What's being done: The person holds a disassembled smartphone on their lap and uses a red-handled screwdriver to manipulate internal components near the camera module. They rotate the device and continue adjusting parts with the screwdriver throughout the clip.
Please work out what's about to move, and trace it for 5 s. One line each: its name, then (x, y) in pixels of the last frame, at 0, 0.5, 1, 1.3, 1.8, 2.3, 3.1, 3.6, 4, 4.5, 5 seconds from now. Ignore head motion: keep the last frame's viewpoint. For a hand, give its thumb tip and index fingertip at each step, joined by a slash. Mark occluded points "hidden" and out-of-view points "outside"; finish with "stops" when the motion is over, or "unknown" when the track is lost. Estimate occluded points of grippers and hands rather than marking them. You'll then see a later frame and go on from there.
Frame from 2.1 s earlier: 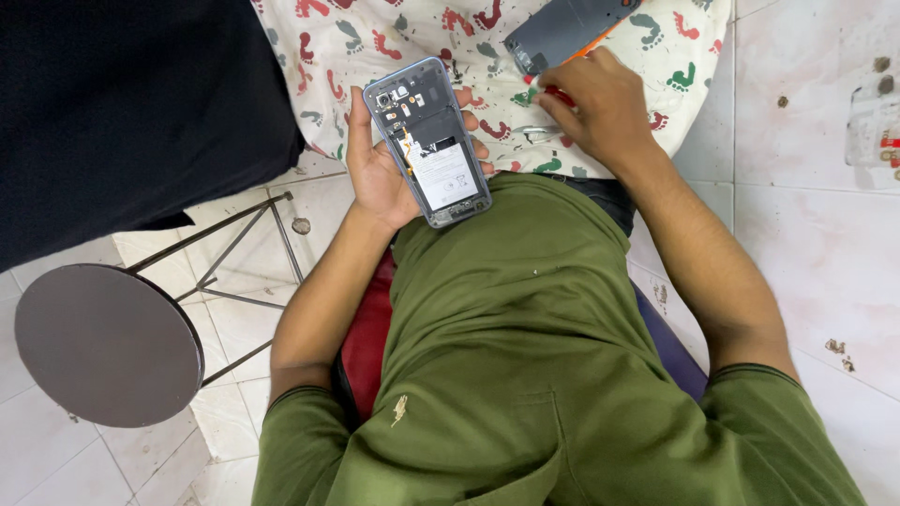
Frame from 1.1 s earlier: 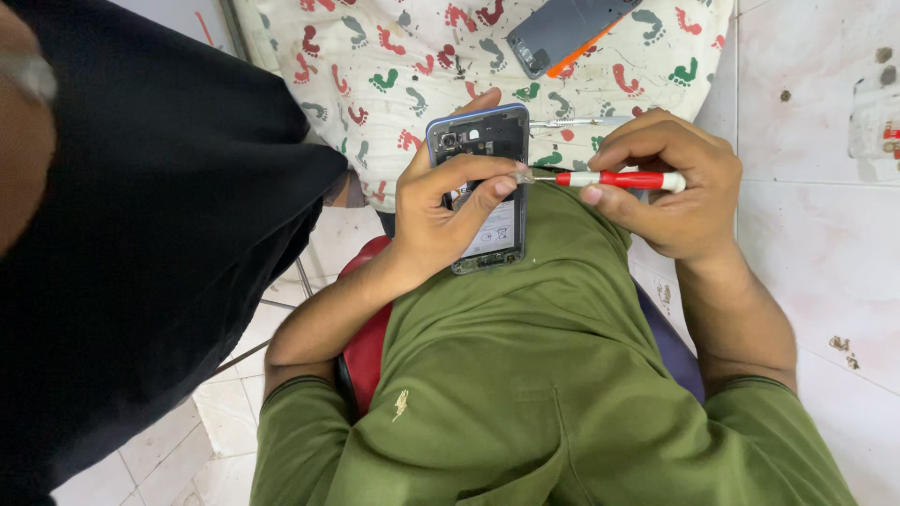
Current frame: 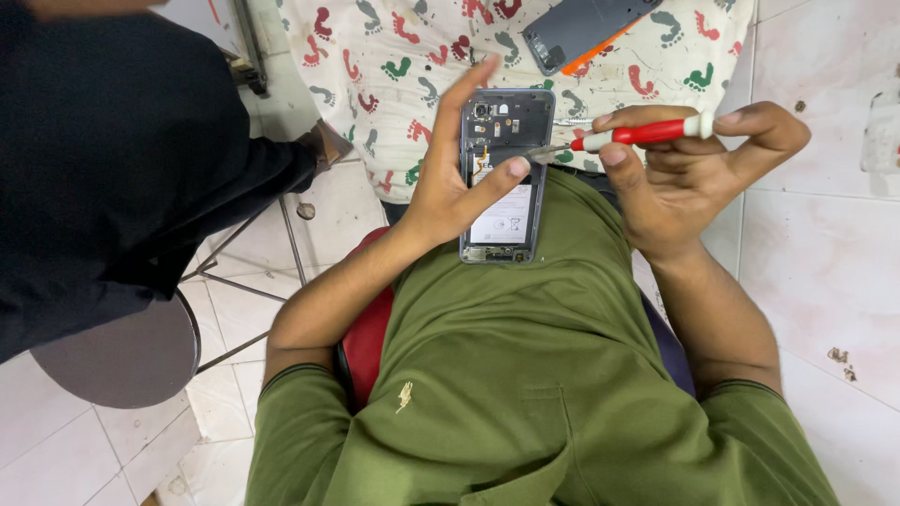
opened blue smartphone with exposed battery: (505, 177) (511, 183) (517, 185) (520, 184) (511, 187) (507, 185) (514, 186) (512, 188) (522, 187) (534, 192) (536, 197)
red and white screwdriver: (622, 136) (583, 161) (619, 162) (570, 138) (531, 129) (523, 111) (554, 129) (536, 109) (550, 137) (629, 151) (589, 163)
left hand: (520, 165)/(481, 72) (510, 172)/(487, 77) (494, 186)/(485, 72) (494, 202)/(486, 71) (501, 208)/(495, 65) (498, 198)/(492, 81) (508, 203)/(499, 74) (512, 209)/(495, 88) (501, 210)/(511, 88) (507, 194)/(513, 89) (507, 203)/(517, 95)
right hand: (612, 154)/(673, 109) (567, 167)/(624, 138) (584, 169)/(644, 150) (534, 176)/(529, 149) (504, 168)/(511, 154) (514, 174)/(528, 148) (519, 164)/(529, 152) (511, 158)/(529, 146) (554, 181)/(563, 170) (612, 157)/(719, 137) (563, 177)/(650, 169)

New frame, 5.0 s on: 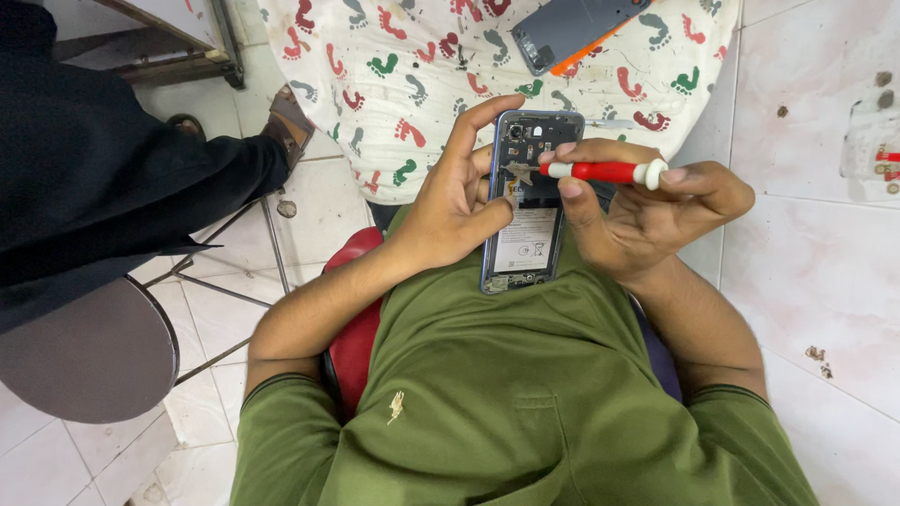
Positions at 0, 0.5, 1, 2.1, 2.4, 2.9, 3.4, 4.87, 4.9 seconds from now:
red and white screwdriver: (588, 170) (562, 212) (553, 203) (565, 169) (568, 159) (593, 144) (658, 134) (633, 158) (631, 158)
left hand: (500, 207)/(511, 96) (503, 216)/(514, 103) (504, 219)/(506, 100) (507, 210)/(507, 94) (505, 208)/(504, 91) (501, 205)/(504, 90) (527, 192)/(523, 161) (517, 174)/(512, 94) (516, 173)/(512, 94)
right hand: (561, 183)/(651, 178) (552, 222)/(622, 230) (561, 218)/(618, 217) (554, 186)/(633, 163) (548, 181)/(640, 163) (586, 158)/(675, 134) (644, 141)/(750, 112) (612, 165)/(714, 157) (609, 166)/(712, 157)

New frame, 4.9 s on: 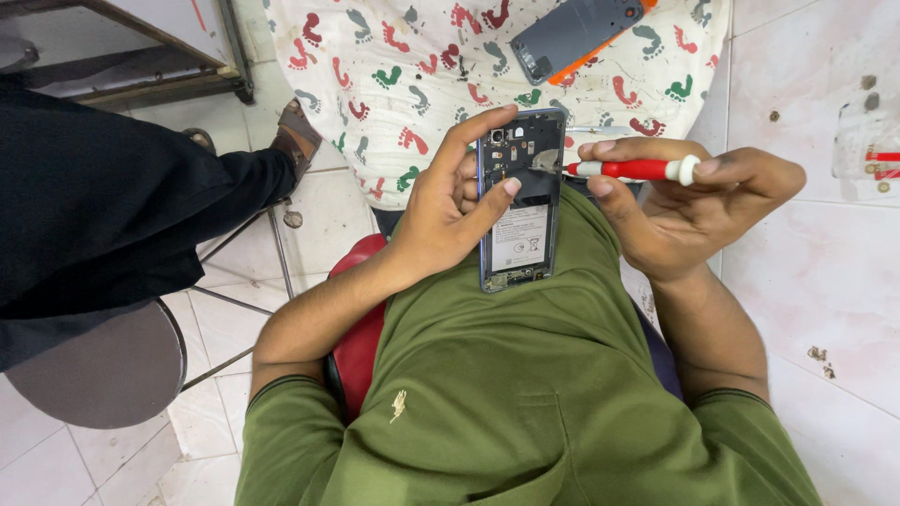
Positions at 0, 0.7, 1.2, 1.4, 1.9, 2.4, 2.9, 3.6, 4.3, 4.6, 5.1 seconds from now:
red and white screwdriver: (622, 169) (594, 209) (600, 212) (598, 192) (606, 183) (605, 183) (605, 166) (634, 146) (621, 162) (632, 159) (622, 182)
left hand: (512, 184)/(506, 108) (517, 194)/(513, 120) (523, 190)/(521, 115) (522, 190)/(516, 117) (523, 189)/(521, 114) (524, 188)/(521, 113) (524, 186)/(521, 110) (521, 178)/(523, 166) (522, 183)/(529, 168) (508, 174)/(492, 102) (505, 173)/(460, 90)
right hand: (601, 176)/(700, 167) (570, 221)/(649, 229) (581, 204)/(654, 230) (568, 199)/(648, 215) (580, 188)/(675, 183) (583, 187)/(675, 179) (579, 174)/(675, 151) (632, 157)/(719, 137) (620, 174)/(697, 147) (622, 168)/(720, 159) (589, 181)/(684, 191)

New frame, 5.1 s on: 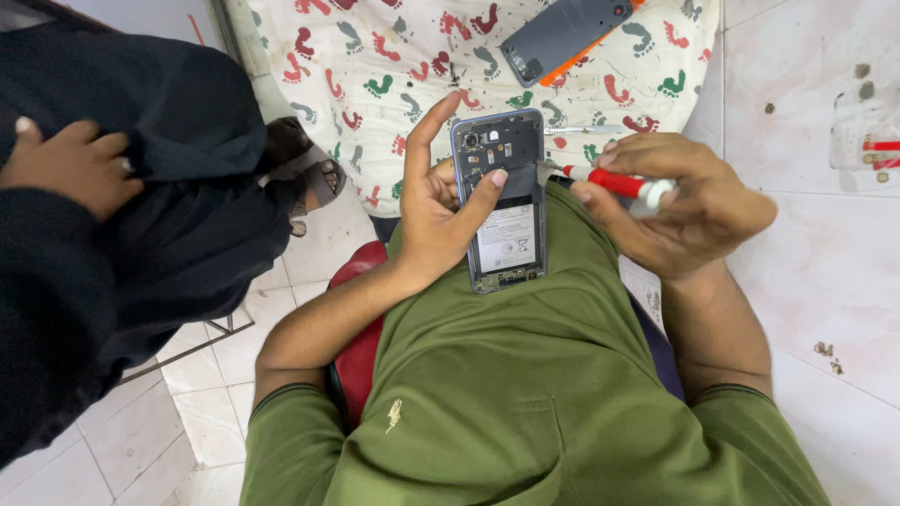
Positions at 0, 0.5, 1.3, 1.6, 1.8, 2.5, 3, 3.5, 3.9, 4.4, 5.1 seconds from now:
red and white screwdriver: (607, 181) (612, 185) (600, 183) (595, 195) (606, 158) (613, 159) (650, 114) (624, 137) (607, 156) (647, 144) (617, 153)
left hand: (495, 177)/(448, 96) (498, 180)/(449, 103) (497, 179)/(465, 105) (501, 177)/(471, 104) (499, 176)/(471, 105) (509, 176)/(486, 106) (515, 181)/(521, 146) (504, 175)/(508, 163) (509, 186)/(514, 175) (496, 172)/(486, 111) (497, 174)/(471, 94)
right hand: (577, 181)/(669, 188) (583, 191)/(681, 189) (575, 185)/(673, 180) (570, 189)/(657, 178) (575, 187)/(669, 160) (581, 178)/(684, 155) (662, 119)/(753, 81) (617, 143)/(713, 110) (598, 165)/(680, 130) (632, 153)/(736, 155) (583, 145)/(700, 165)

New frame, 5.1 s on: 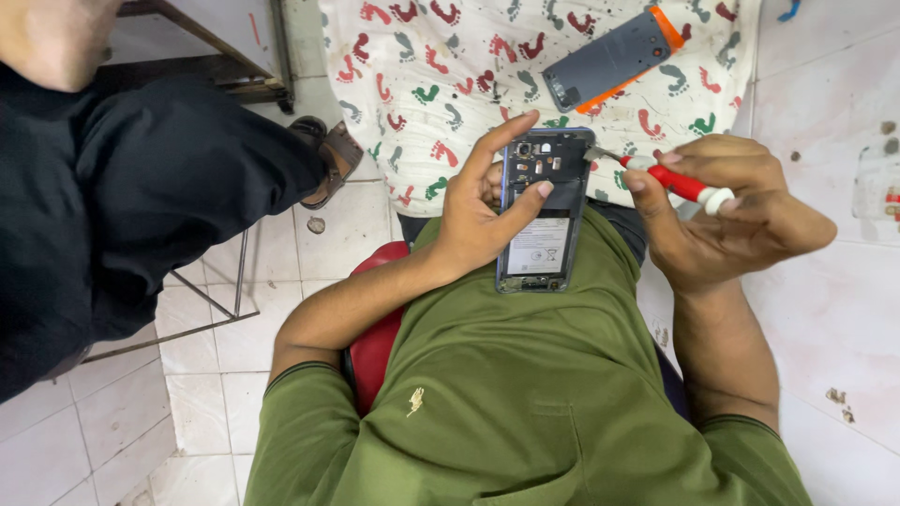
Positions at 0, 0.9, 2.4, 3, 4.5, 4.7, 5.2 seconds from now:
red and white screwdriver: (664, 177) (677, 145) (667, 156) (698, 120) (683, 135) (657, 165) (667, 136)
left hand: (542, 189)/(530, 115) (547, 194)/(534, 116) (549, 188)/(534, 111) (560, 195)/(563, 154) (560, 202)/(541, 105) stops
right hand: (631, 168)/(740, 193) (651, 155)/(755, 142) (642, 176)/(739, 161) (707, 129)/(792, 90) (665, 132)/(766, 135) (643, 162)/(721, 169) (628, 153)/(737, 133)

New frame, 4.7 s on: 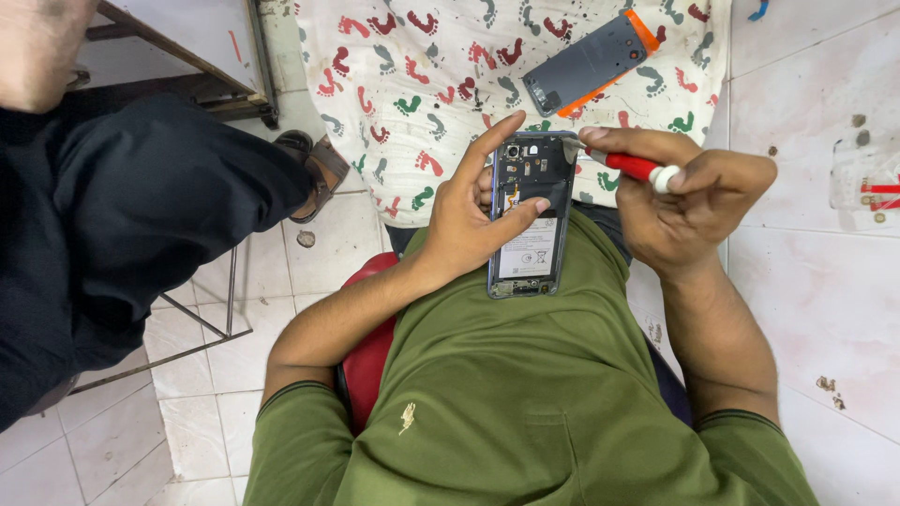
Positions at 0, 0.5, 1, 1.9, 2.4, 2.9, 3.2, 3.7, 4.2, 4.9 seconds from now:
red and white screwdriver: (627, 164) (635, 135) (622, 131) (628, 146) (634, 156) (649, 140) (684, 127) (635, 158) (630, 163) (642, 159)
left hand: (538, 207)/(516, 113) (537, 205)/(515, 117) (537, 200)/(515, 115) (538, 201)/(519, 118) (541, 204)/(523, 119) (539, 202)/(523, 113) (544, 199)/(545, 147) (534, 187)/(542, 169) (550, 205)/(553, 156) (541, 198)/(506, 103)
right hand: (614, 162)/(688, 166) (599, 154)/(701, 130) (594, 154)/(689, 130) (610, 154)/(703, 139) (615, 161)/(706, 158) (633, 153)/(735, 138) (685, 131)/(804, 98) (613, 160)/(716, 142) (608, 169)/(707, 143) (612, 163)/(705, 166)

